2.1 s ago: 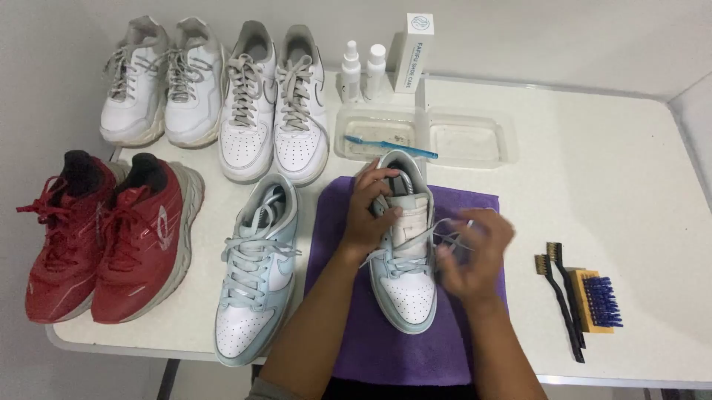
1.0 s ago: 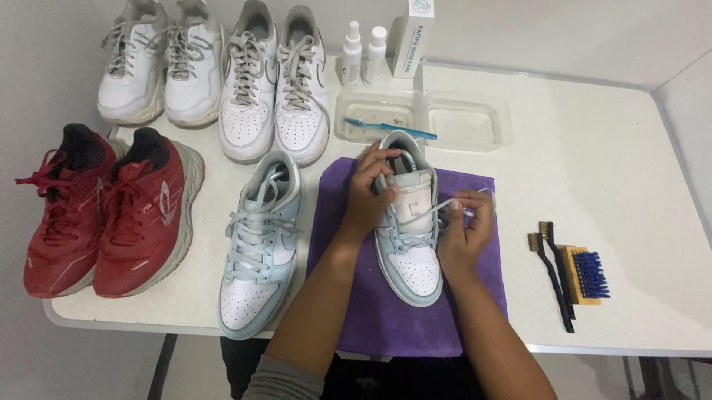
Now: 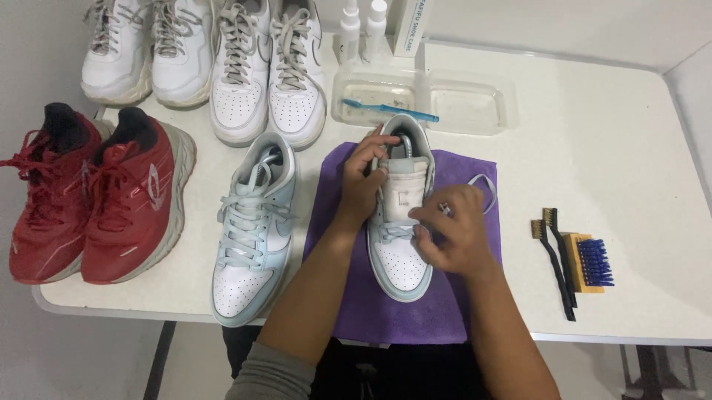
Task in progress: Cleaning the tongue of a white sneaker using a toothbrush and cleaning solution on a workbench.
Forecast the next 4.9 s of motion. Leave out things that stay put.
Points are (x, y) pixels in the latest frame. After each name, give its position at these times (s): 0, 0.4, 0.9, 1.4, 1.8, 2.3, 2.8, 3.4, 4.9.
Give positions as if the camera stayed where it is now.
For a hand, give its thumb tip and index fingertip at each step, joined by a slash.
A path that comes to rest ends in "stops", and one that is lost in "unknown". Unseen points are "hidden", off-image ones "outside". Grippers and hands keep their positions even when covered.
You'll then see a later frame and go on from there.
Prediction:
pale grey shoelace: (428, 220) (473, 209) (406, 223) (469, 208) (419, 224) (416, 225) (413, 232) (432, 211) (435, 214)
right hand: (415, 228)/(411, 214) (403, 219)/(400, 217) (414, 213)/(413, 208) (405, 249)/(402, 236) (430, 214)/(425, 207) (419, 215)/(418, 213) (423, 229)/(420, 210) (400, 244)/(396, 238) (426, 267)/(431, 273)

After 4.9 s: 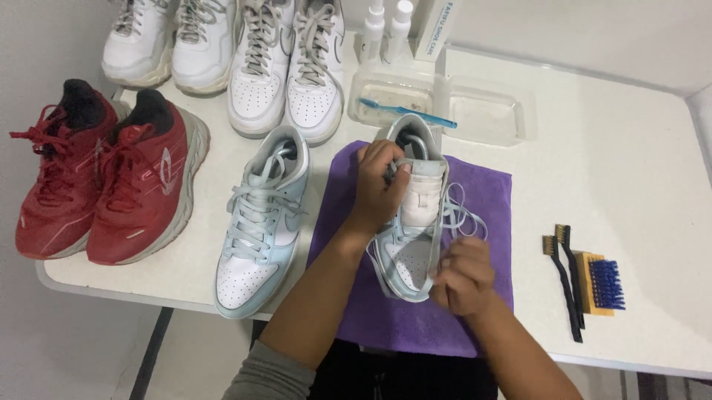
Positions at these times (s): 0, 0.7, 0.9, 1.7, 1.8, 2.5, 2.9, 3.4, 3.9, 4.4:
pale grey shoelace: (448, 222) (449, 223) (446, 220) (407, 238) (406, 238) (409, 237) (410, 237) (410, 240) (403, 251) (406, 245)
left hand: (407, 165)/(403, 170) (407, 165)/(404, 170) (407, 165)/(403, 170) (403, 164)/(396, 173) (397, 165)/(393, 174) (420, 178)/(403, 168) (431, 178)/(407, 171) (423, 169)/(407, 172) (410, 156)/(409, 176) (411, 166)/(412, 172)
right hand: (435, 276)/(440, 282) (412, 290)/(412, 285) (408, 274)/(410, 267) (432, 220)/(428, 222) (432, 224)/(428, 223) (438, 216)/(436, 215) (438, 212)/(430, 214) (440, 222)/(431, 219) (433, 239)/(436, 239) (430, 242)/(430, 227)

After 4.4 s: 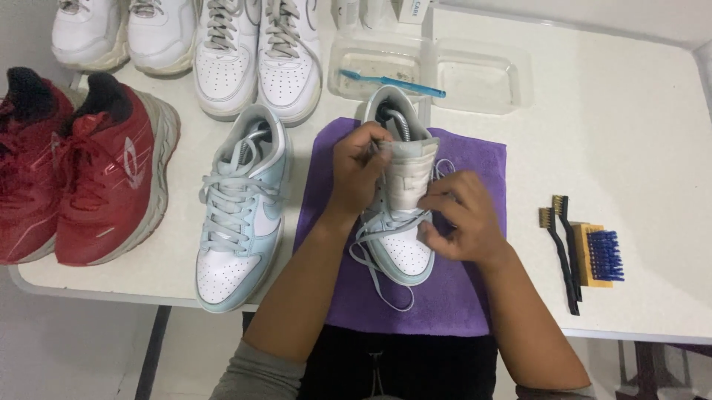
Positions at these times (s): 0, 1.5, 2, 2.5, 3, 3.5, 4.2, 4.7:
pale grey shoelace: (394, 227) (392, 236) (395, 231) (395, 231) (444, 207) (390, 229) (434, 201) (430, 206)
right hand: (418, 222)/(419, 206) (409, 222)/(419, 224) (397, 222)/(410, 209) (401, 227)/(397, 202) (506, 197)/(491, 200) (409, 215)/(403, 211) (445, 206)/(452, 180) (444, 195)/(442, 195)

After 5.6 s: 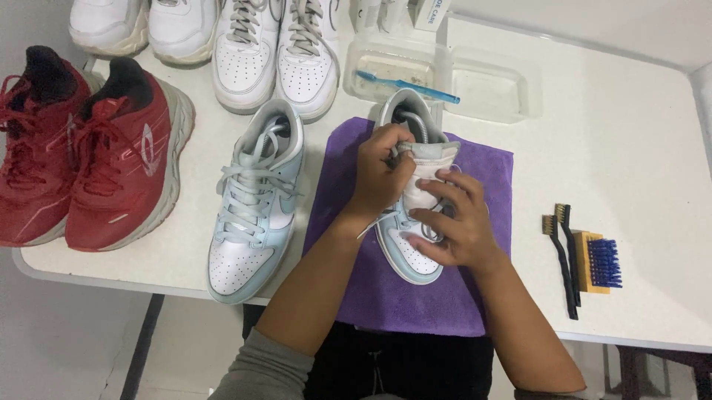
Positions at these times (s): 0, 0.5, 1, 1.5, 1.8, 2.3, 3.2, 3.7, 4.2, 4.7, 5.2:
pale grey shoelace: (409, 223) (409, 219) (486, 198) (486, 198) (486, 198) (422, 214) (454, 200) (461, 184) (460, 192) (458, 184) (458, 175)
light blue and white sneaker with tied laces: (255, 201) (255, 201) (267, 188) (211, 185) (200, 197) stops
left hand: (410, 154)/(414, 149) (413, 152)/(422, 136) (295, 205)/(266, 143) (242, 193)/(197, 134) (268, 133)/(237, 125) (432, 168)/(405, 149) (419, 155)/(408, 150) (419, 157)/(407, 153) (390, 143)/(390, 142) (402, 157)/(400, 150) (406, 157)/(403, 151)
right hand: (408, 238)/(412, 215) (417, 217)/(420, 212) (417, 219)/(421, 215) (418, 218)/(423, 212) (426, 219)/(424, 213) (439, 210)/(433, 206) (487, 184)/(475, 193) (443, 204)/(432, 217) (501, 183)/(478, 210) (439, 207)/(433, 200) (436, 208)/(437, 204)

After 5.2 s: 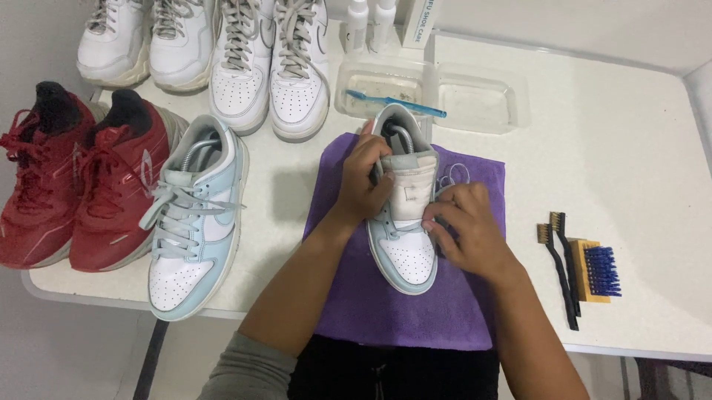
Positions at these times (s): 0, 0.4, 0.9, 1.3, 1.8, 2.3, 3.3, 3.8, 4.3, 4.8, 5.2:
pale grey shoelace: (445, 189) (447, 189) (449, 190) (451, 200) (446, 195) (446, 193) (444, 212) (411, 234) (399, 237) (399, 236) (384, 247)
right hand: (425, 222)/(426, 218) (423, 225)/(423, 215) (420, 218)/(421, 214) (404, 243)/(404, 236) (422, 233)/(423, 241) (424, 225)/(424, 222) (405, 264)/(404, 258) (426, 221)/(423, 220) (418, 236)/(421, 220) (401, 266)/(405, 260) (413, 231)/(413, 224)

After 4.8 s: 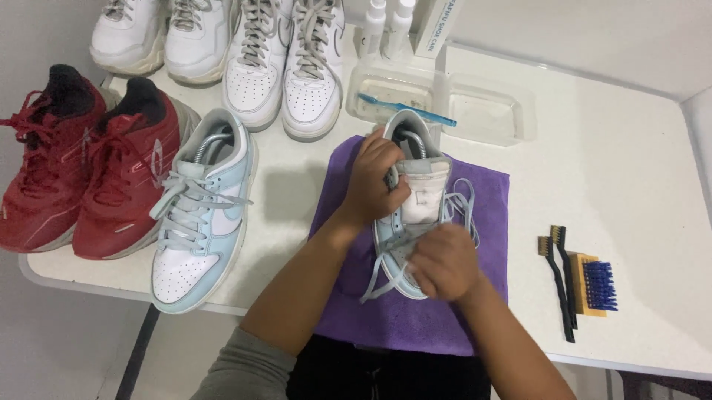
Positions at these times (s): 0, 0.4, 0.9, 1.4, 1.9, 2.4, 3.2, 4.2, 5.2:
pale grey shoelace: (405, 240) (390, 250) (388, 249) (390, 247) (391, 248) (388, 249) (384, 247) (396, 254) (380, 261)
left hand: (404, 180)/(403, 168) (405, 179)/(402, 167) (404, 180)/(403, 168) (408, 176)/(407, 159) (408, 167)/(403, 151) stops
right hand: (406, 270)/(409, 264) (421, 235)/(420, 228) (428, 236)/(425, 222) (430, 230)/(434, 217) (428, 226)/(432, 225) (426, 245)/(430, 224) (428, 238)/(435, 224) (412, 291)/(420, 285) (420, 249)/(421, 231)

